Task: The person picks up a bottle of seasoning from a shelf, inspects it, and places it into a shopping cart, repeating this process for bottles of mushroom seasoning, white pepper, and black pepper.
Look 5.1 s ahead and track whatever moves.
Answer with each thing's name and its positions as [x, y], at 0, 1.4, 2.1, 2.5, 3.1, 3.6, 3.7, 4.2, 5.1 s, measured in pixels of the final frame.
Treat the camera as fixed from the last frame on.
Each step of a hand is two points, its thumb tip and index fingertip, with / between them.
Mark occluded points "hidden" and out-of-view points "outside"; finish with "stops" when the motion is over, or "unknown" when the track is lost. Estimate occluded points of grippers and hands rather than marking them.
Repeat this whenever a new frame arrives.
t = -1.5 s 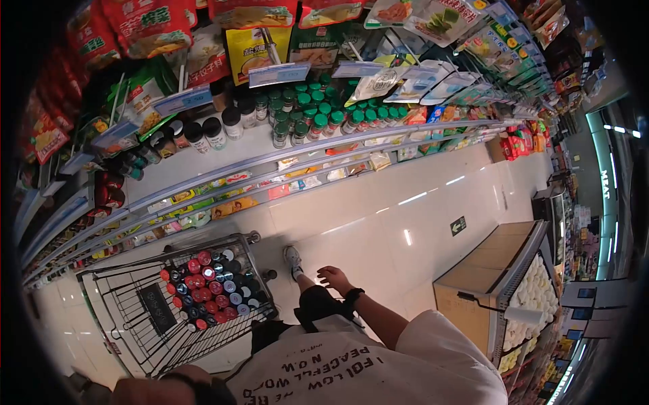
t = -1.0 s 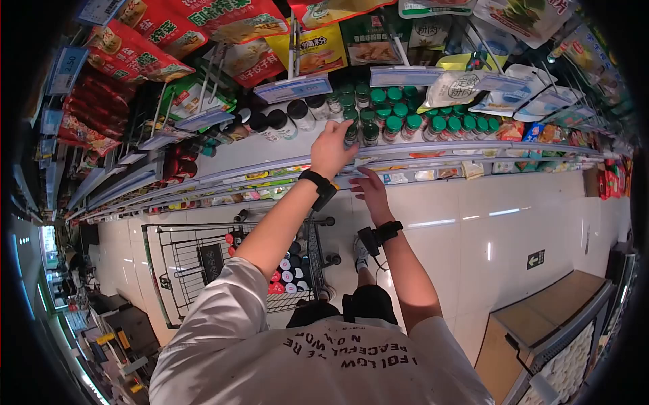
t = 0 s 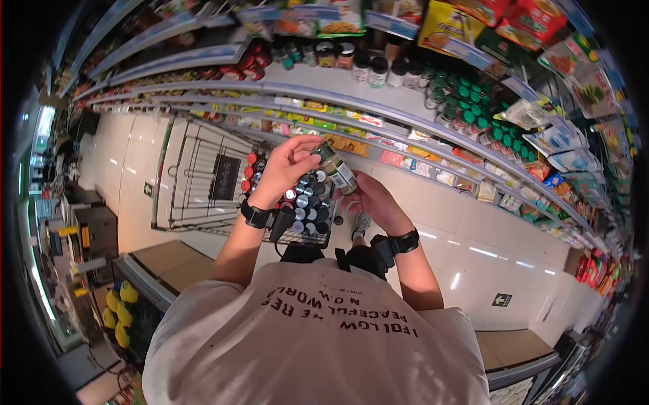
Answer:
green-capped seasoning bottle: [336, 168] [183, 234] [194, 236] [200, 237] [219, 233] [279, 232] [283, 227] [277, 221] [239, 221]
left hand: [317, 159]/[319, 137] [143, 242]/[152, 222] [155, 240]/[166, 222] [158, 244]/[169, 225] [176, 235]/[192, 218] [238, 228]/[258, 212] [245, 224]/[264, 207] [247, 212]/[261, 188] [212, 217]/[215, 187]
right hand: [362, 174]/[340, 174] [178, 261]/[182, 253] [184, 264]/[194, 255] [194, 261]/[196, 258] [214, 258]/[215, 255] [270, 255]/[270, 249] [280, 251]/[276, 249] [293, 229]/[286, 228] [262, 234]/[257, 204]

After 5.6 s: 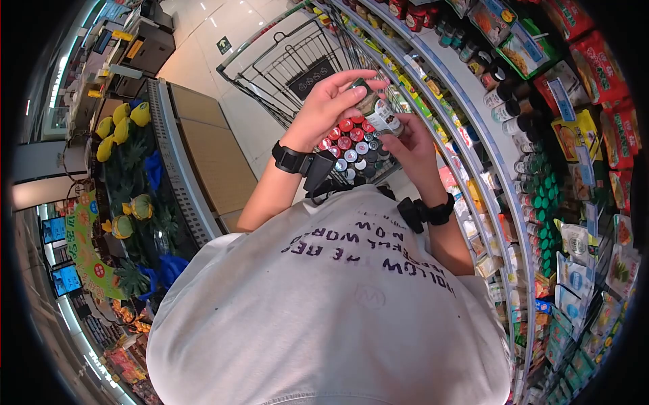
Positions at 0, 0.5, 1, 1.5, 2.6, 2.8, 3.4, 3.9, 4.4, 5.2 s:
green-capped seasoning bottle: [376, 108] [396, 114] [406, 127] [400, 156] hidden hidden hidden hidden hidden hidden
green-capped seasoning bottle: hidden hidden hidden hidden hidden hidden [534, 193] [532, 191] [413, 128] [281, 89]
left hand: [363, 88]/[375, 73] [381, 103]/[391, 80] [397, 132]/[404, 117] [396, 158]/[403, 149] [387, 165]/[390, 161] [406, 157]/[405, 153] [528, 186]/[534, 182] [526, 188]/[535, 182] [416, 111]/[424, 109] [282, 65]/[301, 65]
right hand: [384, 136]/[387, 118] [401, 137]/[410, 114] [414, 144]/[419, 125] [381, 172]/[380, 165] [372, 163]/[381, 162] [376, 160]/[380, 158] [515, 180]/[519, 179] [504, 197]/[509, 198] [400, 142]/[415, 132] [276, 108]/[288, 99]

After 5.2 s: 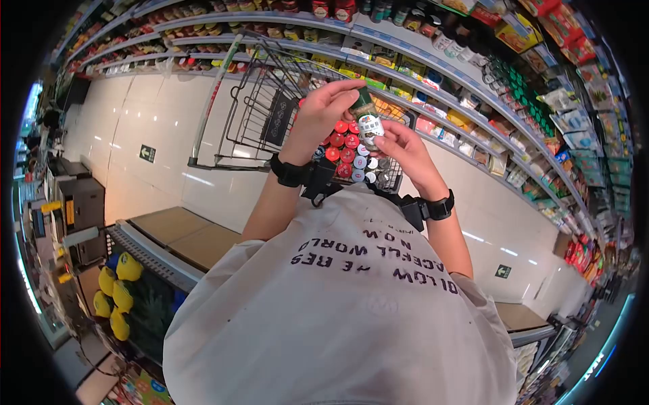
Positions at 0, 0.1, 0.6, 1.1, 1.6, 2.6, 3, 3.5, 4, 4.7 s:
green-capped seasoning bottle: [367, 118] [356, 120] [330, 134] [355, 133] [357, 133] [356, 138] [357, 142] [364, 146] [420, 137] [447, 126]
left hand: [353, 93]/[363, 86] [340, 95]/[351, 86] [313, 110]/[322, 100] [338, 110]/[349, 97] [342, 112]/[353, 98] [347, 115]/[357, 104] [348, 118]/[359, 108] [352, 127]/[372, 111] [413, 119]/[425, 109] [450, 111]/[444, 93]
right hand: [376, 139]/[367, 127] [368, 138]/[360, 127] [346, 148]/[336, 144] [370, 149]/[363, 132] [373, 146]/[368, 130] [371, 156]/[355, 160] [370, 162]/[358, 162] [376, 163]/[365, 171] [422, 163]/[411, 160] [454, 156]/[441, 149]

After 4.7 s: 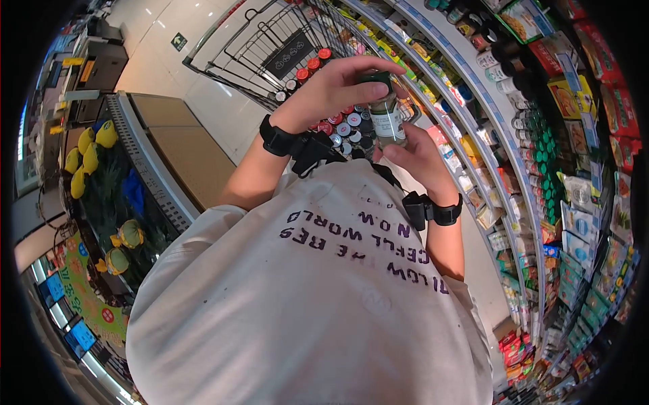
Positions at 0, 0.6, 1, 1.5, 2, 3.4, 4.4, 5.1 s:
green-capped seasoning bottle: [383, 109] [386, 95] [390, 98] [394, 112] [397, 119] hidden hidden hidden
green-capped pepper bottle: hidden hidden hidden hidden hidden [546, 144] [479, 138] [267, 60]
left hand: [385, 88]/[403, 72] [386, 73]/[390, 62] [390, 83]/[388, 73] [389, 112]/[391, 102] [399, 121]/[401, 113] [531, 136]/[538, 133] [466, 124]/[469, 115] [280, 35]/[298, 30]
right hand: [382, 151]/[377, 139] [406, 122]/[386, 120] [406, 119]/[394, 109] [409, 122]/[396, 121] [396, 124]/[396, 125] [518, 143]/[517, 137] [454, 149]/[451, 138] [286, 101]/[290, 89]

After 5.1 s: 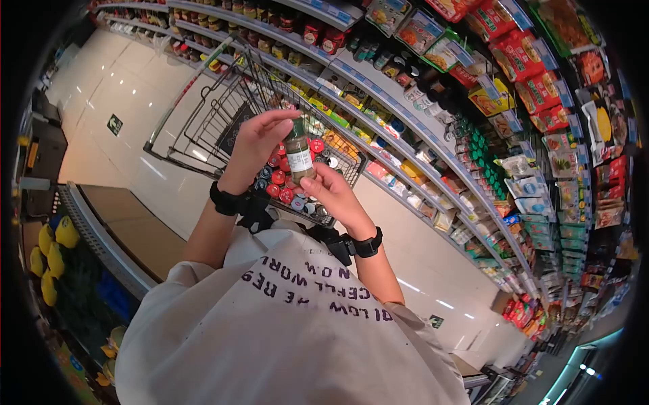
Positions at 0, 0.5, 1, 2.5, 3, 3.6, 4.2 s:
green-capped pepper bottle: [298, 151] [263, 162] [258, 169] [284, 166] [276, 171] [272, 174] [283, 167]
left hand: [290, 124]/[300, 116] [262, 131]/[280, 122] [262, 145]/[279, 128] [273, 141]/[289, 129] [279, 141]/[291, 136] [276, 142]/[292, 134] [280, 141]/[297, 131]
right hand: [301, 182]/[295, 170] [284, 187]/[278, 183] [286, 182]/[275, 181] [311, 181]/[312, 166] [299, 184]/[291, 177] [292, 190]/[286, 178] [299, 183]/[296, 170]

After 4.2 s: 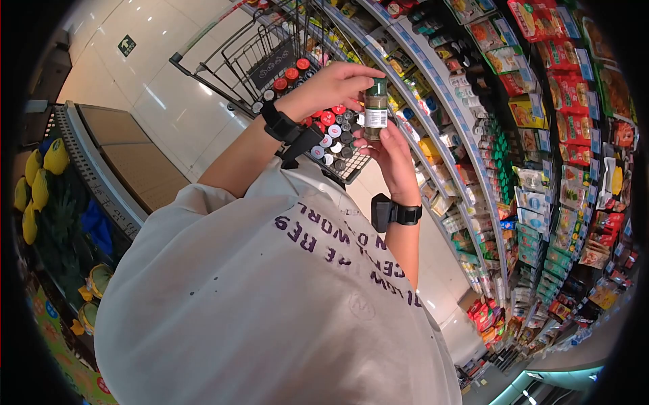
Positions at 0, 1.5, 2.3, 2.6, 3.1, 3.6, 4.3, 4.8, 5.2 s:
green-capped pepper bottle: [375, 109] [384, 111] [393, 121] [393, 124] [377, 123] [367, 125] hidden hidden hidden
left hand: [370, 82]/[385, 78] [384, 86]/[397, 83] [394, 119]/[399, 109] [388, 125]/[392, 117] [375, 124]/[380, 121] [367, 128]/[367, 121] [431, 130]/[429, 127] [492, 136]/[500, 136] [494, 139]/[501, 139]
right hand: [378, 131]/[371, 117] [391, 131]/[386, 120] [396, 138]/[391, 130] [390, 134]/[379, 133] [380, 126]/[373, 123] [371, 130]/[367, 128] [435, 144]/[430, 138] [481, 142]/[481, 138] [480, 150]/[478, 145]

